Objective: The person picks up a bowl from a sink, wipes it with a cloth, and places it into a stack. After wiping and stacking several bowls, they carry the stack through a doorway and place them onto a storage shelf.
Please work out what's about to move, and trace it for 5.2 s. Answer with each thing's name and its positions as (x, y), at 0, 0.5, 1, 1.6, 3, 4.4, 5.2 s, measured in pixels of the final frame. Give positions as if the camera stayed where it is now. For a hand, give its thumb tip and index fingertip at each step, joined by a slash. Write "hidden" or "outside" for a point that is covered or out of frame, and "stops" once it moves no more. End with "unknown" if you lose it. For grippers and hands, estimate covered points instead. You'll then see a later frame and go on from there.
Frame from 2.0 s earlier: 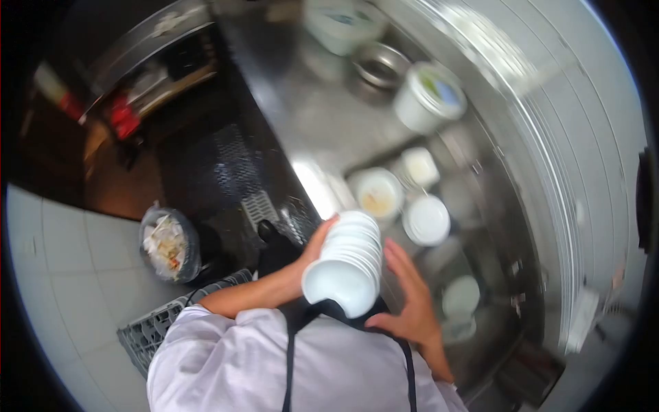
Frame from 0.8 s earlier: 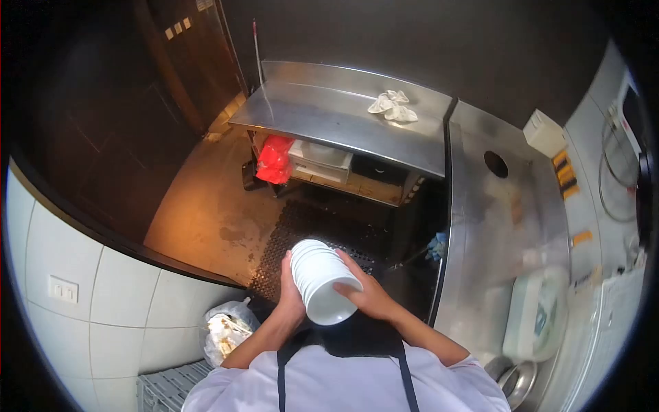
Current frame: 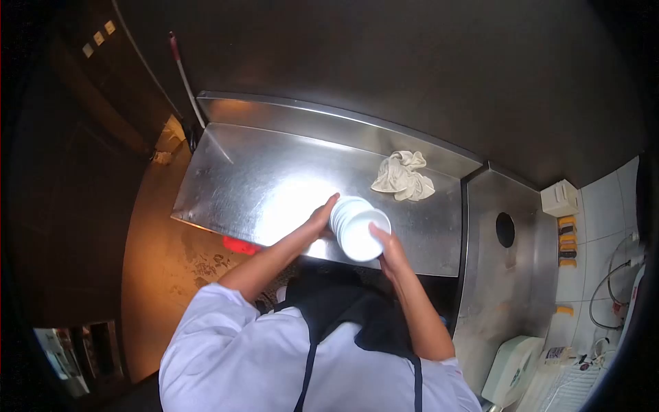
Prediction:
stack of white bowls: (357, 227) (342, 169) (337, 141) stops
off-white cloth: (403, 177) (403, 177) (403, 177) (403, 177) (421, 209) (291, 210) (318, 201)
small white bowl: (364, 235) (348, 160) (343, 130) (345, 130) (345, 130) (345, 125) (340, 132)
left hand: (336, 196)/(342, 211) (325, 149)/(324, 167) (331, 168)/(324, 159) (327, 219)/(325, 218) (445, 232)/(438, 205) (312, 184)/(307, 177) (345, 175)/(340, 163)
right hand: (371, 227)/(369, 219) (355, 150)/(350, 160) (347, 123)/(349, 136) (376, 126)/(369, 136) (461, 191)/(453, 182) (340, 146)/(345, 145) (339, 168)/(342, 155)

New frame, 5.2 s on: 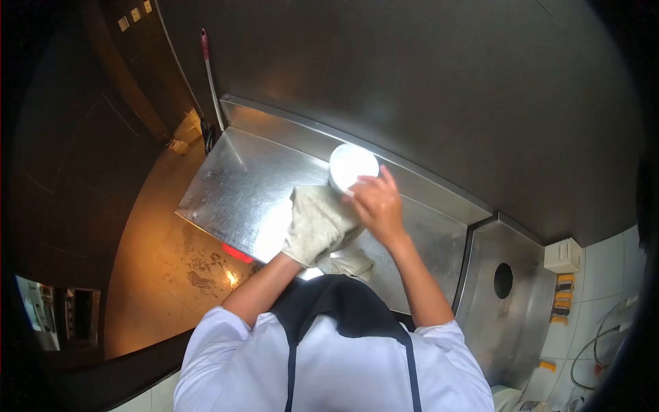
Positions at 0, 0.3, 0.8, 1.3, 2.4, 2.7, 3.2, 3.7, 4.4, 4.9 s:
off-white cloth: (321, 229) (300, 233) (248, 190) (250, 189) (256, 190) (262, 173) (223, 155) (239, 154) (248, 189) (258, 196)
small white bowl: (353, 168) (299, 196) (266, 203) (240, 162) (279, 151) (279, 151) (279, 151) (279, 151) (279, 151) hidden
small white bowl: hidden (358, 166) (358, 166) (358, 166) (354, 159) (303, 148) (206, 123) (263, 150) (263, 174) (276, 140)
left hand: (350, 214)/(347, 201) (319, 219)/(294, 189) (267, 205)/(265, 185) (241, 170)/(251, 163) (271, 169)/(268, 170) (250, 152)/(283, 155) (209, 134)/(189, 121) (260, 183)/(256, 148) (264, 172)/(264, 168) (274, 175)/(267, 170)
right hand: (346, 206)/(351, 193) (325, 254)/(347, 209) (272, 209)/(263, 193) (273, 192)/(283, 169) (348, 171)/(351, 166) (296, 176)/(299, 160) (290, 214)/(298, 201) (256, 151)/(257, 146) (281, 176)/(277, 176) (331, 170)/(337, 160)

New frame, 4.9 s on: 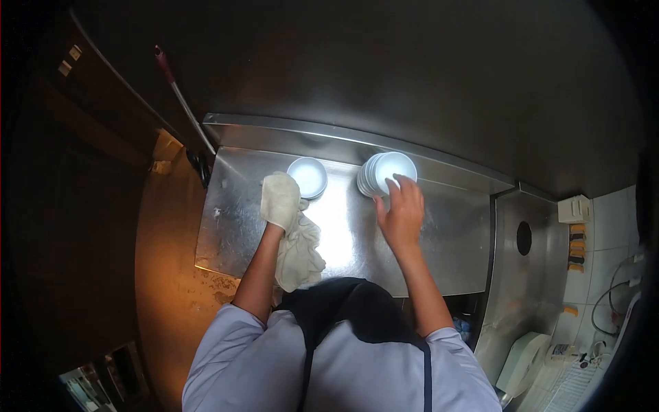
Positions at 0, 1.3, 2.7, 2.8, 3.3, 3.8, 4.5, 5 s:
off-white cloth: (292, 232) (242, 223) (284, 228) (290, 228) (304, 223) (284, 220) (309, 242) (249, 221)
small white bowl: (394, 173) (193, 188) (290, 190) (294, 175) (311, 171) stops
small white bowl: hidden (392, 172) (392, 172) (392, 172) (394, 169) (393, 168) (326, 200) (213, 174)
left hand: (297, 198)/(288, 194) (152, 211)/(173, 172) (284, 191)/(284, 188) (286, 192)/(285, 187) (291, 184)/(287, 184) (266, 182)/(271, 191) (312, 203)/(334, 175) (176, 192)/(201, 156)
right hand: (382, 196)/(388, 185) (343, 252)/(340, 227) (311, 233)/(308, 228) (319, 241)/(322, 234) (391, 195)/(391, 190) (391, 195)/(393, 192) (335, 235)/(347, 195) (359, 247)/(360, 218)

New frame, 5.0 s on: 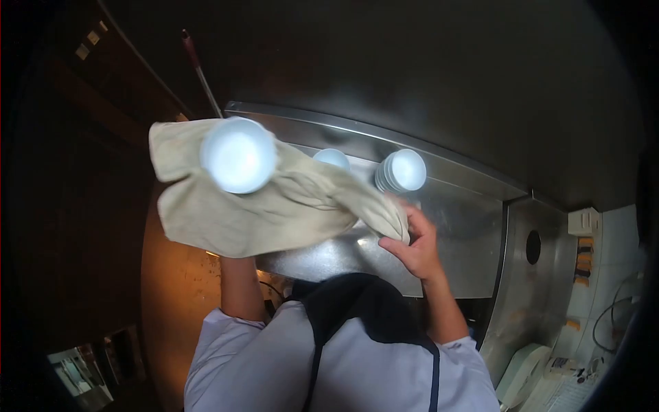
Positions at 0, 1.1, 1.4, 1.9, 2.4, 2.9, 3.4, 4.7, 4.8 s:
off-white cloth: (273, 204) (322, 219) (307, 225) (311, 218) (324, 205) (271, 201) (327, 214) (323, 219) (325, 221)
small white bowl: (239, 156) (334, 216) (323, 184) (348, 159) stops
small white bowl: (408, 170) (408, 170) (408, 170) (411, 166) (385, 160) (214, 143) (337, 175) (315, 169) (323, 163)
left hand: (199, 171)/(227, 138) (328, 224)/(329, 207) (311, 203)/(310, 191) (325, 185)/(316, 181) (313, 177)/(338, 166) (189, 163)/(214, 134) (353, 208)/(341, 164) (304, 185)/(305, 179) (306, 177)/(307, 173)
right hand: (379, 238)/(381, 210) (340, 219)/(333, 196) (335, 216)/(323, 226) (404, 188)/(409, 179) (379, 195)/(383, 183) (345, 264)/(344, 244) (346, 216)/(339, 197) (343, 236)/(341, 237) (350, 239)/(352, 236)

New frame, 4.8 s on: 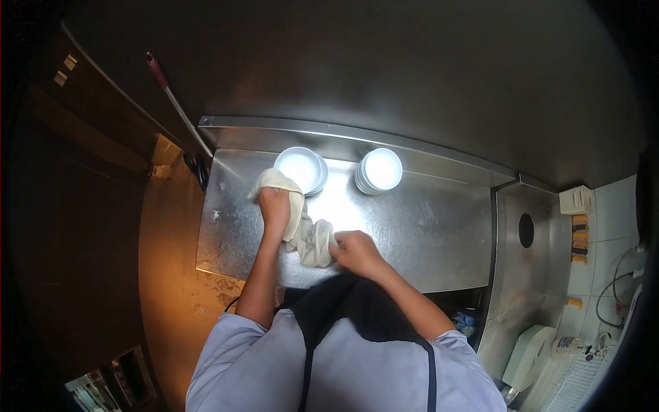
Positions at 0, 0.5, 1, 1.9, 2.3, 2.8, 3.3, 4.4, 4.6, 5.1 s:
off-white cloth: (305, 229) (309, 224) (284, 214) (276, 262) (225, 222) (275, 226) (305, 242) (302, 221) (304, 219) (287, 215)
small white bowl: (382, 168) (383, 167) (367, 154) (294, 202) (156, 180) (293, 179) (285, 189) (310, 167) stops
small white bowl: hidden hidden hidden (376, 171) (376, 171) (376, 171) (376, 171) (376, 171) (381, 169) (363, 165)
left hand: (283, 186)/(283, 181) (289, 179)/(282, 172) (263, 183)/(278, 161) (281, 212)/(284, 178) (160, 212)/(168, 181) (290, 233)/(282, 201) (285, 202)/(289, 181) (300, 185)/(298, 183) (294, 177)/(291, 174) (276, 192)/(290, 179)
right hand: (332, 244)/(334, 241) (376, 190)/(378, 188) (367, 182)/(367, 176) (305, 249)/(323, 186) (338, 257)/(336, 238) (289, 210)/(293, 200) (365, 231)/(355, 198) (366, 210)/(370, 202) (378, 191)/(380, 184) (359, 197)/(358, 189)

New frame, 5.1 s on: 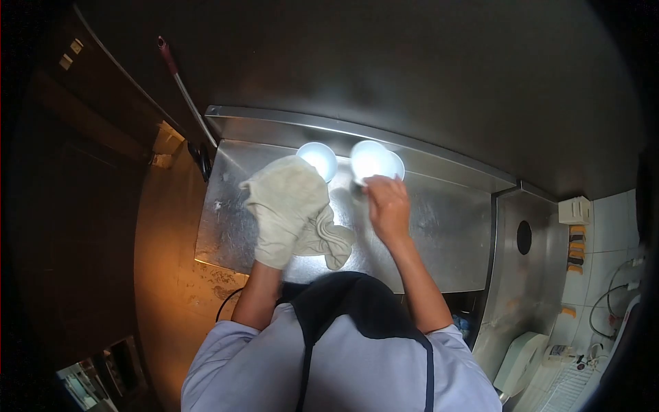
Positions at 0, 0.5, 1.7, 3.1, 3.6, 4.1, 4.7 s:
off-white cloth: (293, 209) (275, 233) (346, 282) (330, 216) (309, 261) (291, 258) (293, 308)
small white bowl: (373, 163) (246, 189) (301, 244) (316, 162) stops
left hand: (284, 185)/(298, 173) (194, 198)/(238, 164) (279, 249)/(287, 229) (294, 177)/(289, 170) (225, 259)/(242, 223) (218, 246)/(229, 222) (285, 265)/(275, 250)
right hand: (367, 194)/(365, 186) (315, 266)/(317, 239) (393, 295)/(388, 268) (357, 241)/(352, 245) (377, 237)/(356, 230) (359, 246)/(349, 238) (377, 215)/(378, 204)

